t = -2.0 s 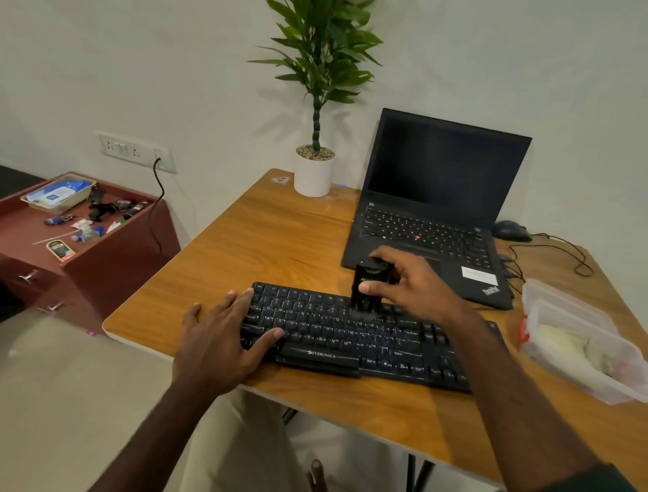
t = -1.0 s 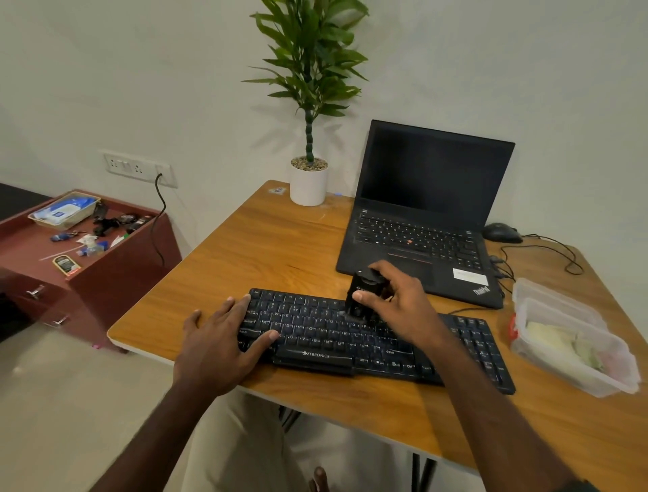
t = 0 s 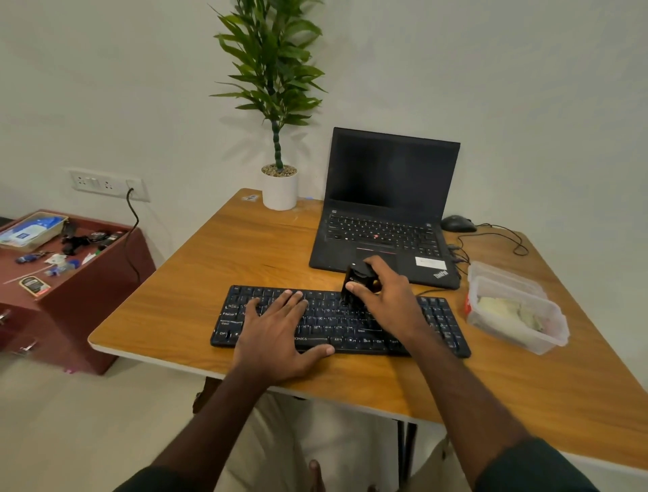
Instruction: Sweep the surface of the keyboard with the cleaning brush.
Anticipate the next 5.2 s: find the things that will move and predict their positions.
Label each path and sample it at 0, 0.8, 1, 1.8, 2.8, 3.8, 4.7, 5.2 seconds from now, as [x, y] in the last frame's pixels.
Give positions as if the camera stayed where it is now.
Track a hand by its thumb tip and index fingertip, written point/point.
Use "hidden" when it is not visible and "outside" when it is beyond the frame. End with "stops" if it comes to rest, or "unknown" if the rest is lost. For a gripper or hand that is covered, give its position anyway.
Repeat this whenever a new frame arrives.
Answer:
black cleaning brush: [357, 283] [370, 283] [371, 283] [383, 284] [410, 282] [398, 284] [434, 279] [436, 275]
right hand: [349, 282]/[358, 266] [364, 279]/[367, 261] [365, 282]/[370, 264] [379, 283]/[382, 267] [406, 284]/[408, 266] [396, 285]/[396, 268] [432, 280]/[433, 266] [431, 275]/[434, 259]

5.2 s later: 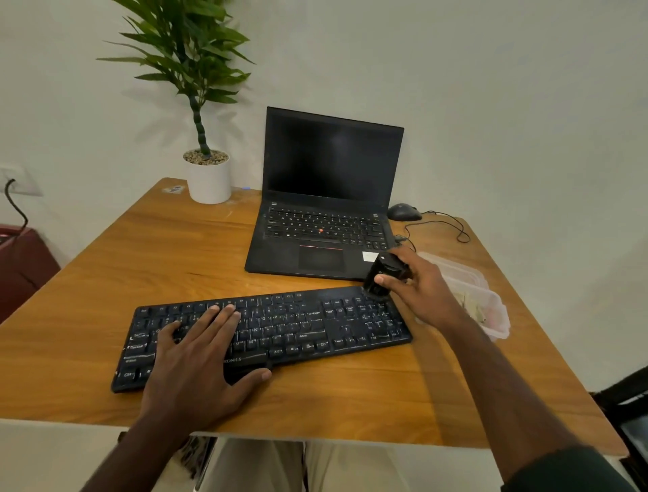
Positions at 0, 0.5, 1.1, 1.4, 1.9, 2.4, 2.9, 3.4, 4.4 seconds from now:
black cleaning brush: [383, 276] [369, 277] [360, 276] [363, 274] [360, 278] [372, 275] [296, 290] [230, 297] [112, 325]
left hand: [268, 367]/[231, 321] [268, 368]/[232, 323] [268, 367]/[233, 321] [268, 368]/[233, 322] [268, 369]/[233, 323] [268, 369]/[233, 321] [256, 361]/[223, 304] [149, 393]/[143, 302] [149, 394]/[150, 320]
right hand: [378, 276]/[381, 258] [363, 279]/[364, 261] [351, 276]/[355, 258] [353, 272]/[357, 256] [350, 275]/[356, 259] [361, 271]/[367, 255] [286, 286]/[293, 270] [224, 298]/[223, 278] [99, 330]/[93, 301]

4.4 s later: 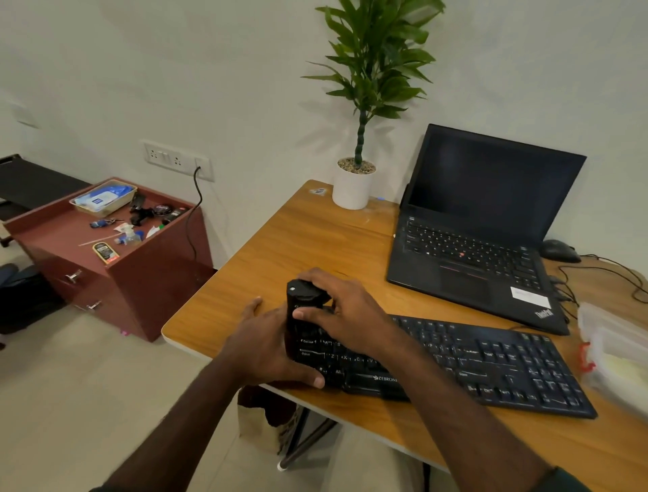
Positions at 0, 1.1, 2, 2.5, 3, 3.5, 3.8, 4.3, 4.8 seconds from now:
black cleaning brush: [305, 307] [351, 299] [319, 304] [361, 293] [396, 311] [398, 300] [394, 310] [391, 310] [393, 303]
left hand: [326, 377]/[316, 308] [324, 378]/[311, 295] [328, 375]/[316, 304] [325, 376]/[311, 294] stops
right hand: [296, 309]/[293, 283] [341, 302]/[338, 279] [312, 319]/[310, 279] [350, 309]/[353, 274] [387, 327]/[384, 290] [385, 313]/[393, 279] [383, 324]/[387, 288] [383, 326]/[381, 291] [384, 318]/[384, 283]

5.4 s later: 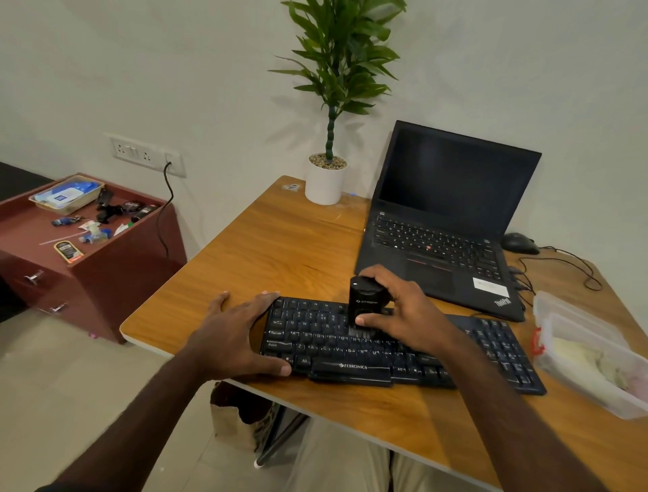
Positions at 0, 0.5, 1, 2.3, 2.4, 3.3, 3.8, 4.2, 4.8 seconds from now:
black cleaning brush: [367, 303] [372, 293] [378, 300] [389, 295] [398, 298] [450, 298] [421, 296] [419, 302] [447, 308]
black full-size keyboard: [396, 345] [397, 345] [397, 343] [403, 335] stops
left hand: [289, 366]/[278, 286] [289, 366]/[278, 286] [289, 360]/[276, 283] [343, 352]/[322, 292] stops
right hand: [356, 319]/[356, 284] [361, 307]/[364, 274] [366, 314]/[370, 279] [380, 307]/[384, 272] [388, 311]/[391, 275] [442, 311]/[445, 272] [412, 309]/[418, 273] [410, 317]/[409, 278] [438, 322]/[439, 283]

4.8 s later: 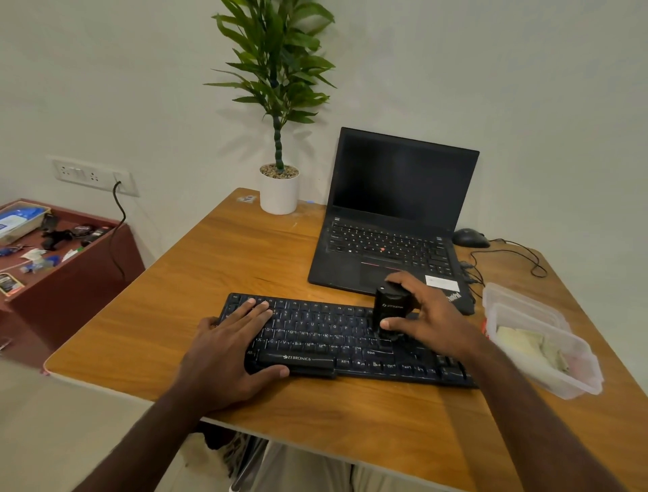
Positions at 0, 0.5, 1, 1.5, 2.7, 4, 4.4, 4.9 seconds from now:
black cleaning brush: [391, 309] [384, 309] [421, 299] [421, 324] [414, 333] [416, 325] [405, 321] [411, 335]
black full-size keyboard: [350, 339] [349, 338] [351, 340] [337, 352] [331, 356] stops
left hand: [288, 365]/[271, 306] [288, 365]/[269, 307] [283, 368]/[270, 307] [295, 374]/[273, 317] [368, 396]/[342, 345] [366, 392]/[340, 342] stops
right hand: [384, 324]/[381, 285] [377, 321]/[375, 284] [410, 312]/[416, 277] [407, 332]/[427, 297] [403, 349]/[412, 309] [404, 334]/[424, 299] [388, 323]/[412, 296] [396, 341]/[408, 292]

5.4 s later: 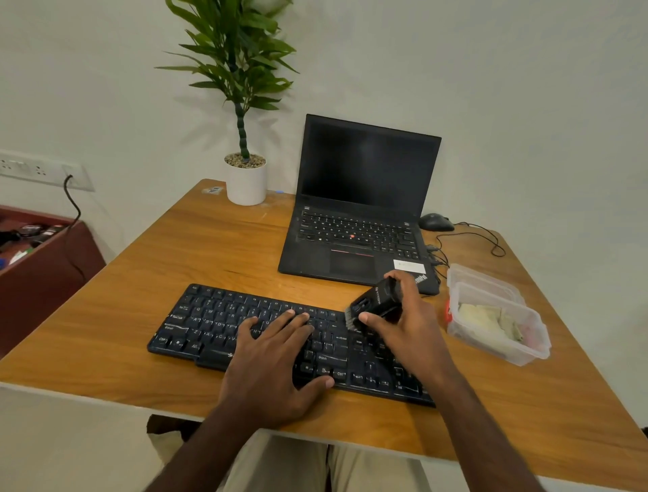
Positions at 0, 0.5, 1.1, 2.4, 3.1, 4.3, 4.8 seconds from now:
black cleaning brush: [375, 303] [389, 305] [390, 323] [414, 326] [435, 323] [417, 329] [453, 339]
right hand: [361, 316]/[383, 275] [382, 315]/[401, 270] [393, 336]/[390, 284] [406, 333]/[409, 294] [427, 331]/[432, 291] [408, 336]/[404, 295] [441, 346]/[435, 307]

